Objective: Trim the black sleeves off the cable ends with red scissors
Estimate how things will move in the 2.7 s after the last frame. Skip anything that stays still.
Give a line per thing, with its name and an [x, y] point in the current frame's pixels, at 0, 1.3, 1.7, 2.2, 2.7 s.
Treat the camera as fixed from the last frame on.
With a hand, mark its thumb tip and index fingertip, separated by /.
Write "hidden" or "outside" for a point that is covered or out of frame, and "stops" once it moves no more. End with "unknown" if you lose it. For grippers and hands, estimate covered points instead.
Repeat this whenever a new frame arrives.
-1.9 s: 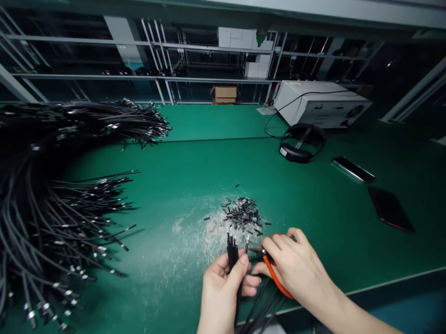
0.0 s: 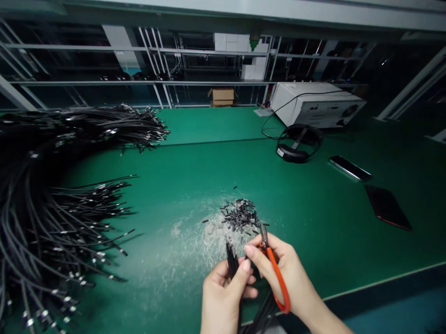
right hand: [248, 252]/[249, 251] [260, 253]/[264, 253] [261, 250]/[271, 257] [247, 246]/[246, 252] [252, 249]/[254, 258]

